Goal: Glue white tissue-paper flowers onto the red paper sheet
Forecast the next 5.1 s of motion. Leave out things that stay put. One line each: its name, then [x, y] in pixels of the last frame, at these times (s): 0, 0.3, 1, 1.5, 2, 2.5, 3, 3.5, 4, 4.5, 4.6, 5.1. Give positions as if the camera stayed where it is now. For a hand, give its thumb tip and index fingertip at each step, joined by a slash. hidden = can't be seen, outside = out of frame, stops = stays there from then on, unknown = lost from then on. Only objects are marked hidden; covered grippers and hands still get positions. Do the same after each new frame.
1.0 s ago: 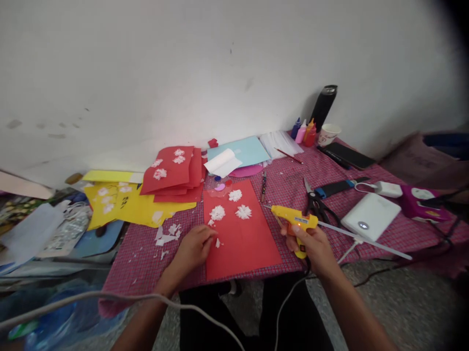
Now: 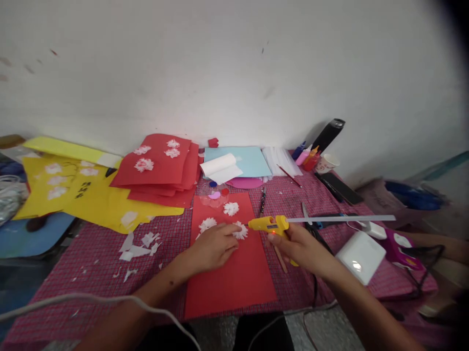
yellow hot glue gun: [273, 226] [265, 224] [260, 225] [260, 225] [262, 224] [273, 232] [289, 242] [294, 245] stops
small white tissue-paper piece: hidden hidden hidden hidden hidden hidden [233, 231] [233, 230] [239, 227] stops
left hand: [236, 247]/[236, 252] [236, 248]/[234, 254] [236, 248]/[233, 254] [236, 248]/[234, 255] [235, 249]/[234, 255] [232, 236]/[235, 239] [238, 233]/[234, 228] [235, 231]/[233, 230] [237, 227]/[239, 229] stops
right hand: [268, 235]/[269, 241] [263, 234]/[266, 239] [260, 235]/[257, 238] [259, 235]/[255, 237] [261, 233]/[260, 237] [269, 238]/[269, 249] [286, 249]/[277, 256] [291, 253]/[281, 257] [291, 253]/[283, 255] stops

